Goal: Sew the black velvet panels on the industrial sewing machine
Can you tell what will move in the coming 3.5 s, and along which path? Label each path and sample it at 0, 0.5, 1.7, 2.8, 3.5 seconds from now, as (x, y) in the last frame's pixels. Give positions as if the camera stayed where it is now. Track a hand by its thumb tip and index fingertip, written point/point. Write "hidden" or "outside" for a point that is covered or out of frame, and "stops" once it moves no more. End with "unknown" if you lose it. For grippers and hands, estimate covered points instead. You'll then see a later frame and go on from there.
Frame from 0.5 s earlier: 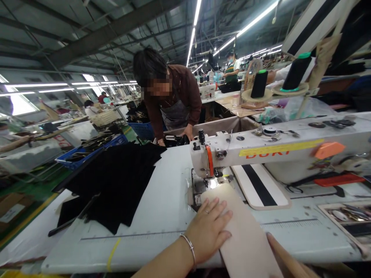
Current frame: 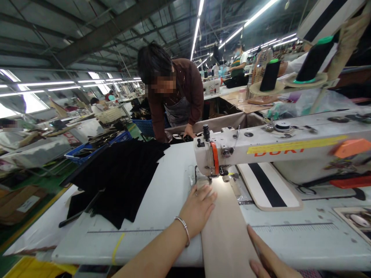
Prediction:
beige backing panel: (226, 232) (224, 226) (218, 211) (222, 229) (235, 242)
black velvet panel: hidden hidden (116, 165) (169, 230) (196, 236)
left hand: (214, 207)/(220, 196) (213, 205)/(218, 195) (112, 173)/(108, 166) (180, 204)/(185, 209) (204, 189)/(206, 186)

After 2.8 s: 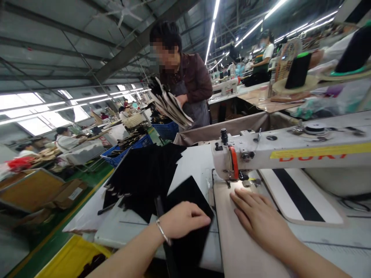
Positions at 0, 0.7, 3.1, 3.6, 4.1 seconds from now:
beige backing panel: (243, 236) (259, 252) (256, 229) (248, 211) (247, 206)
black velvet panel: (188, 228) (214, 239) (214, 222) (211, 201) (213, 198)
left hand: (199, 205)/(204, 210) (223, 192)/(224, 189) (239, 244)/(245, 223) (239, 237)/(243, 222) (239, 253)/(246, 247)

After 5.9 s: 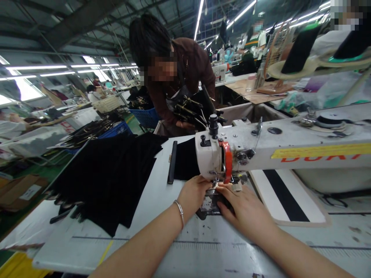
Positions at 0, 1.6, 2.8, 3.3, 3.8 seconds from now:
beige panel with black and white striped face: (285, 196) (285, 192) (238, 266) (230, 250) hidden
left hand: (209, 187)/(216, 188) (200, 188)/(205, 178) (217, 221)/(220, 211) (217, 213)/(224, 200) (169, 189)/(174, 175)
right hand: (224, 202)/(218, 190) (276, 218)/(259, 189) unknown

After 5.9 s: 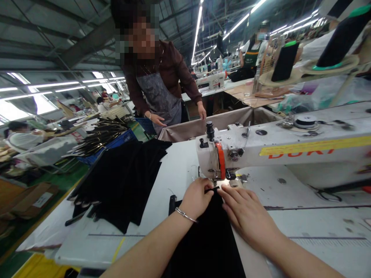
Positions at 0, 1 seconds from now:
left hand: (212, 193)/(215, 190) (214, 201)/(220, 194)

